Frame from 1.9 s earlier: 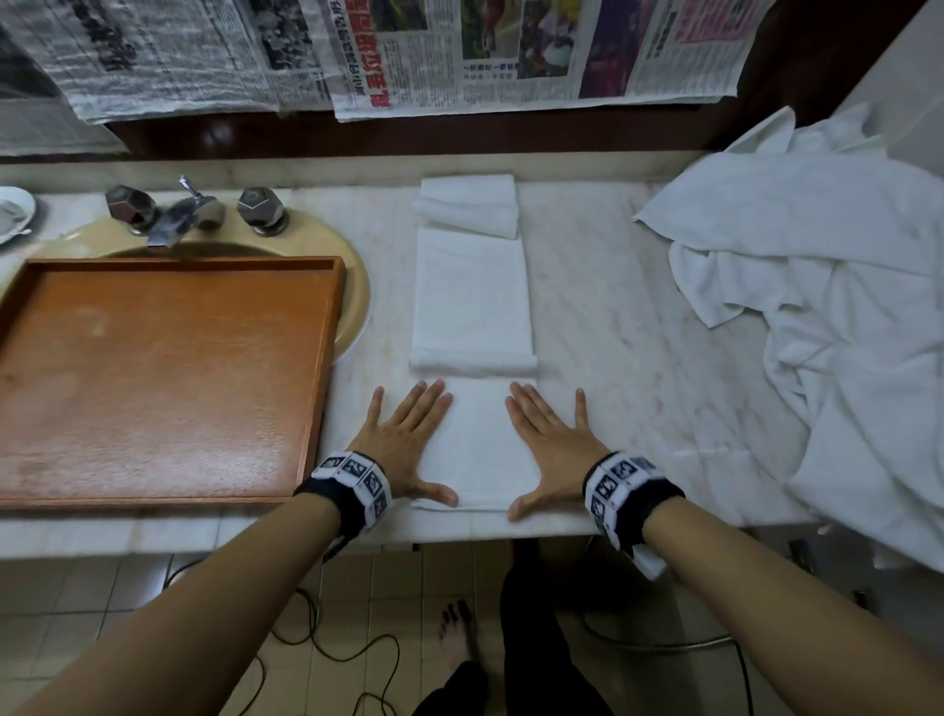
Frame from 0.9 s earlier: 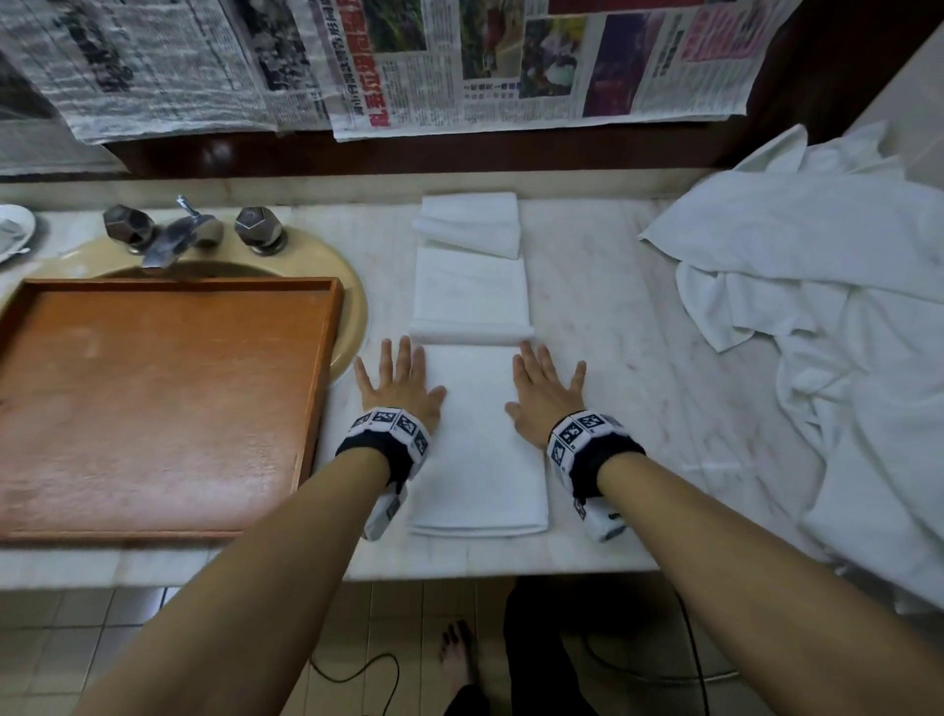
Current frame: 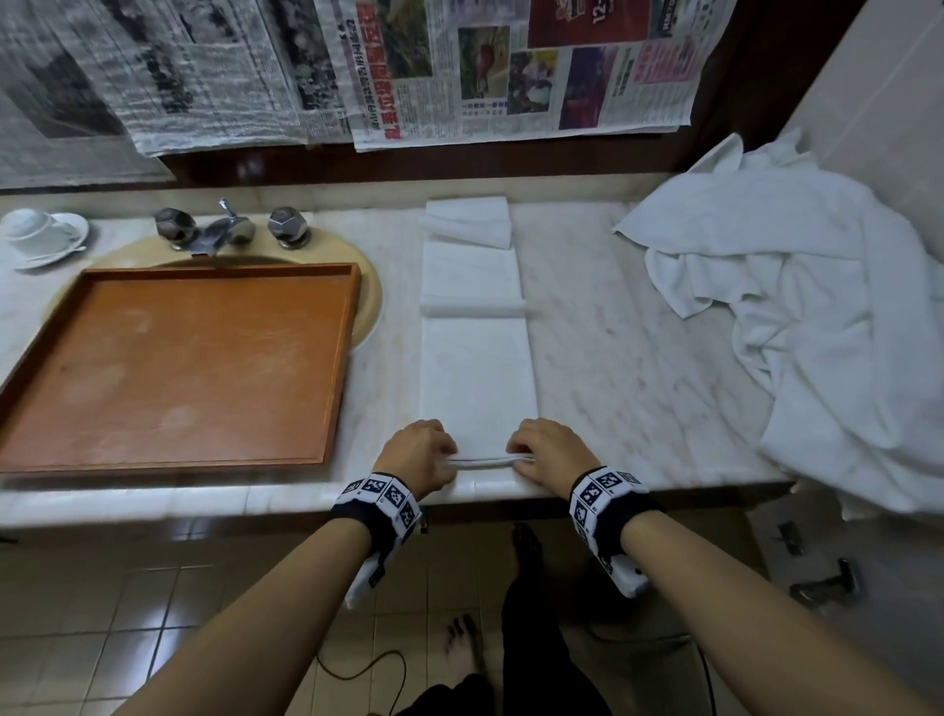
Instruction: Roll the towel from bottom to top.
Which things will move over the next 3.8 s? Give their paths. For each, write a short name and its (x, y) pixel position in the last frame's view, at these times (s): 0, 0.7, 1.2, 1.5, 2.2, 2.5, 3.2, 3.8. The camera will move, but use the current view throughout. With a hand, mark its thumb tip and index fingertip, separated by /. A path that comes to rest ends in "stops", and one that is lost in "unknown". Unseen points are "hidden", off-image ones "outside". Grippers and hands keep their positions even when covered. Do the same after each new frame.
left hand: (455, 464)/(456, 450) (437, 439)/(438, 435) (428, 443)/(433, 449) (447, 441)/(440, 436) (441, 429)/(439, 426) (434, 426)/(438, 430) (444, 435)/(440, 430) (444, 424)/(449, 425)
right hand: (512, 462)/(509, 451) (530, 434)/(529, 436) (528, 436)/(524, 440) (522, 440)/(522, 438) (532, 425)/(527, 425) (536, 419)/(523, 421) (519, 431)/(518, 426) (513, 447)/(520, 445)

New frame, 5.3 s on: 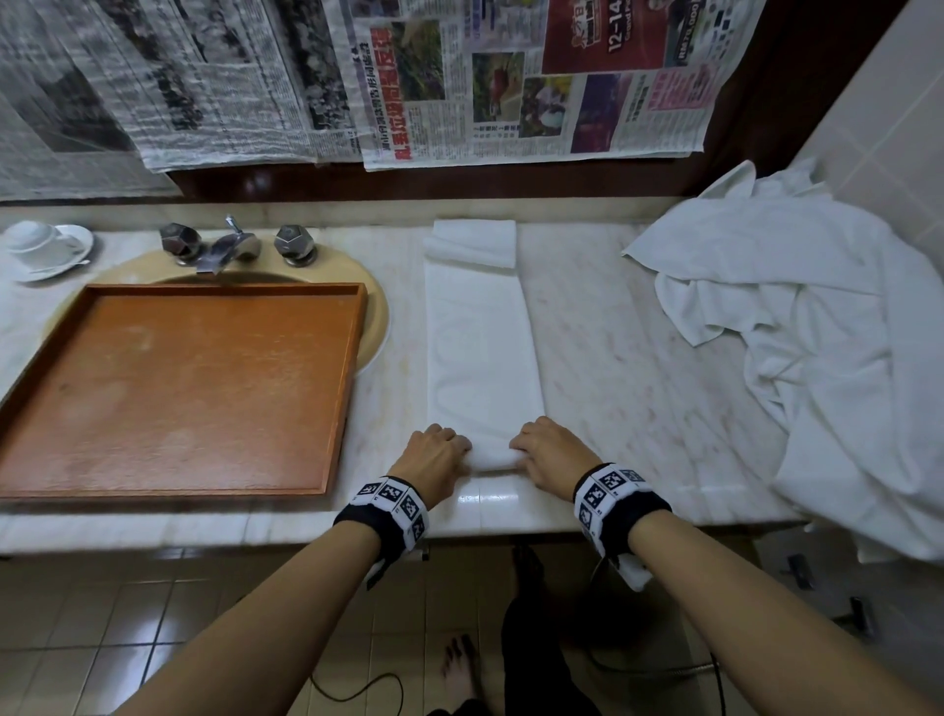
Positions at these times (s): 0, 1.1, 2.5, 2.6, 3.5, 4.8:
left hand: (466, 463)/(467, 444) (473, 456)/(467, 454) (477, 488)/(490, 473) (474, 464)/(492, 452) (479, 454)/(492, 430) (469, 452)/(485, 439)
right hand: (521, 457)/(514, 452) (523, 479)/(505, 460) (520, 457)/(500, 433) (520, 476)/(505, 442) (521, 440)/(501, 420) (512, 456)/(501, 419)

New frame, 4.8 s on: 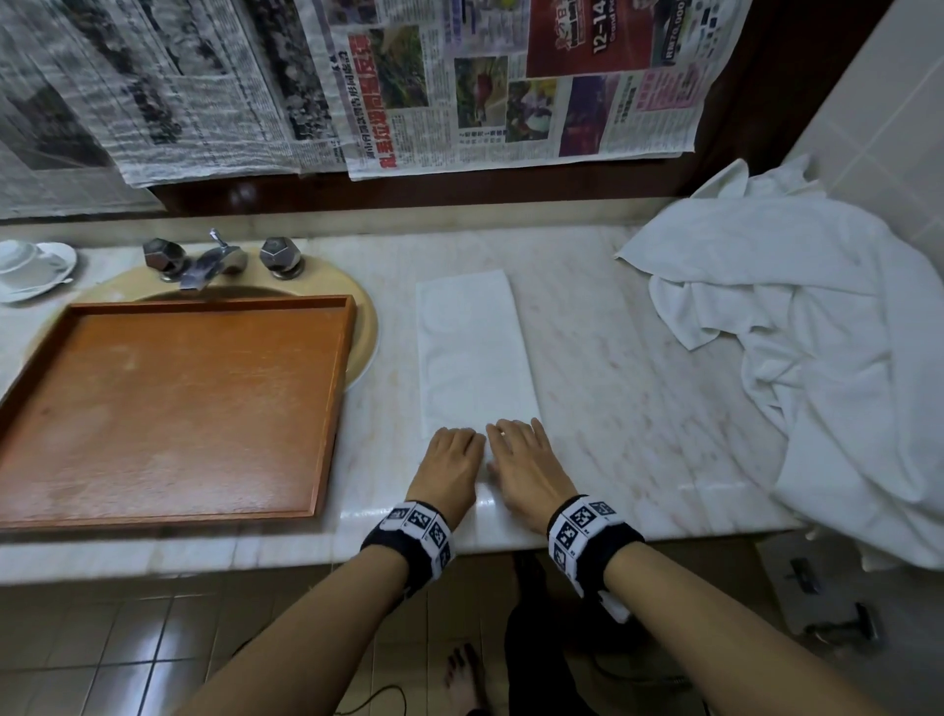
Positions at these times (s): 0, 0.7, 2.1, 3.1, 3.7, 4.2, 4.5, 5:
white hand towel: (475, 378) (479, 378) (470, 400) (468, 403) (473, 411) (477, 419) (476, 413) (476, 389)
left hand: (462, 468)/(478, 453) (466, 456)/(481, 431) (455, 474)/(475, 440) (455, 451)/(469, 424) (461, 433)/(469, 419) (461, 459)/(465, 394) (462, 448)/(461, 392) (481, 423)/(458, 383)
right hand: (506, 470)/(494, 432) (512, 458)/(493, 423) (499, 449)/(485, 426) (507, 447)/(479, 413) (509, 455)/(486, 419) (508, 449)/(488, 403) (506, 451)/(488, 380) (483, 422)/(483, 375)

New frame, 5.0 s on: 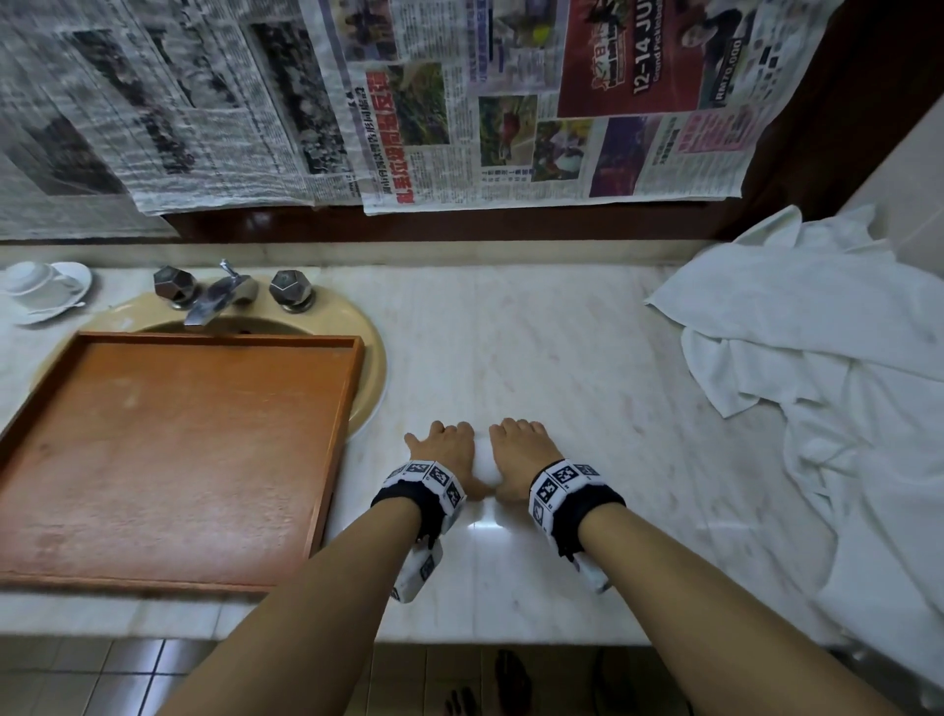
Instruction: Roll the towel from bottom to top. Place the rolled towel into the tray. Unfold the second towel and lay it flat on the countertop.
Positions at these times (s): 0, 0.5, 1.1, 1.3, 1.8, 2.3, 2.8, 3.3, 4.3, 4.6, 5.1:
white hand towel: (484, 458) (479, 460) (269, 437) (264, 476) (284, 488) (283, 496) stops
wooden tray: (180, 458) (180, 458) (180, 458) (180, 458) (180, 458) (180, 458) (148, 462) (126, 466) (146, 382) stops
left hand: (488, 488)/(466, 438) (468, 487)/(462, 454) (312, 442)/(280, 446) (289, 463)/(267, 479) (310, 477)/(280, 490) (206, 501)/(218, 543) (215, 558)/(228, 593) (230, 572)/(242, 585) (258, 523)/(261, 556) (522, 390)/(526, 410) (910, 439)/outside
right hand: (491, 488)/(494, 433) (488, 495)/(493, 456) (389, 472)/(412, 425) (384, 503)/(413, 462) (381, 509)/(414, 468) (381, 510)/(414, 469) (379, 511)/(414, 469) (379, 512)/(413, 469) (385, 478)/(401, 458) (597, 403)/(593, 391) outside

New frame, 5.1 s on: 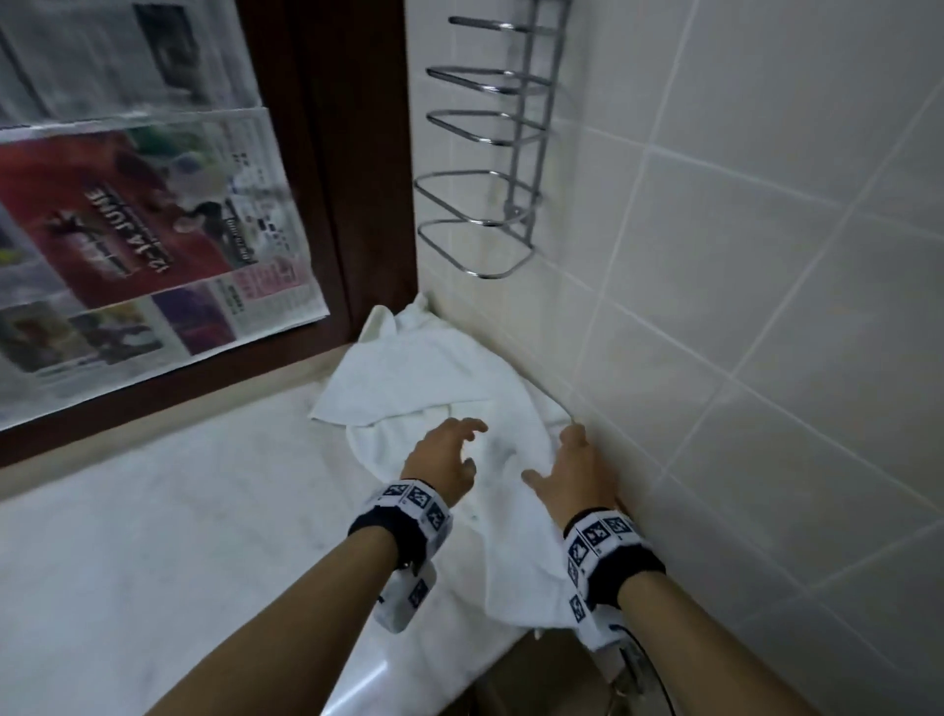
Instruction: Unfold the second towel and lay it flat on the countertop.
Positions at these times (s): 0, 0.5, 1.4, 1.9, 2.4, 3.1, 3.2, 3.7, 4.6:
white hand towel: (494, 435) (464, 403) outside outside outside outside outside (194, 606) (246, 623)
left hand: (459, 461)/(479, 432) (407, 304)/(413, 305) outside unknown
right hand: (520, 472)/(555, 448) (470, 387)/(487, 382) outside outside outside unknown

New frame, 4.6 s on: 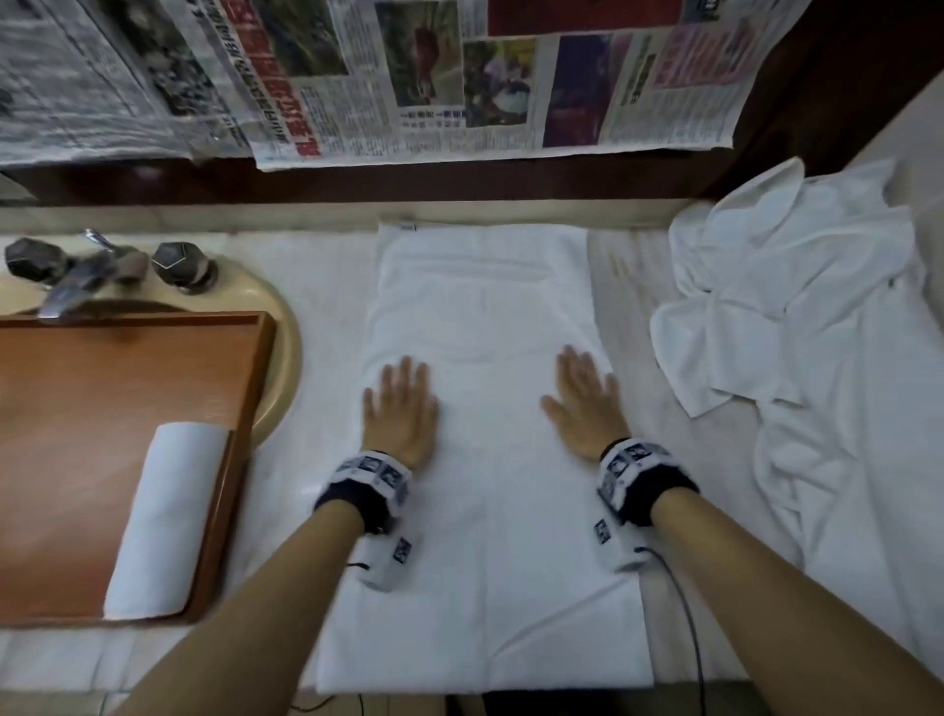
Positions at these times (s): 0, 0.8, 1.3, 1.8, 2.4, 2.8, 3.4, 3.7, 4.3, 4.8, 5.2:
white hand towel: (487, 450) (484, 460) (479, 471) (484, 469) (481, 459) (488, 451) (493, 419) (495, 403) (496, 391) (485, 390) (486, 420)
left hand: (441, 398)/(427, 366) (435, 526)/(423, 478) (385, 538)/(364, 500) (424, 580)/(408, 523) (445, 494)/(427, 454) (437, 420)/(415, 394) (474, 331)/(456, 314) (438, 274)/(411, 269) (493, 275)/(488, 261) (412, 273)/(394, 251) (476, 324)/(467, 298)
right hand: (535, 402)/(546, 361) (524, 542)/(533, 486) (555, 569)/(581, 516) (529, 606)/(539, 543) (509, 512)/(516, 461) (537, 433)/(555, 395) (510, 345)/(529, 311) (544, 305)/(569, 274) (485, 309)/(482, 270) (531, 279)/(548, 247) (493, 359)/(496, 319)

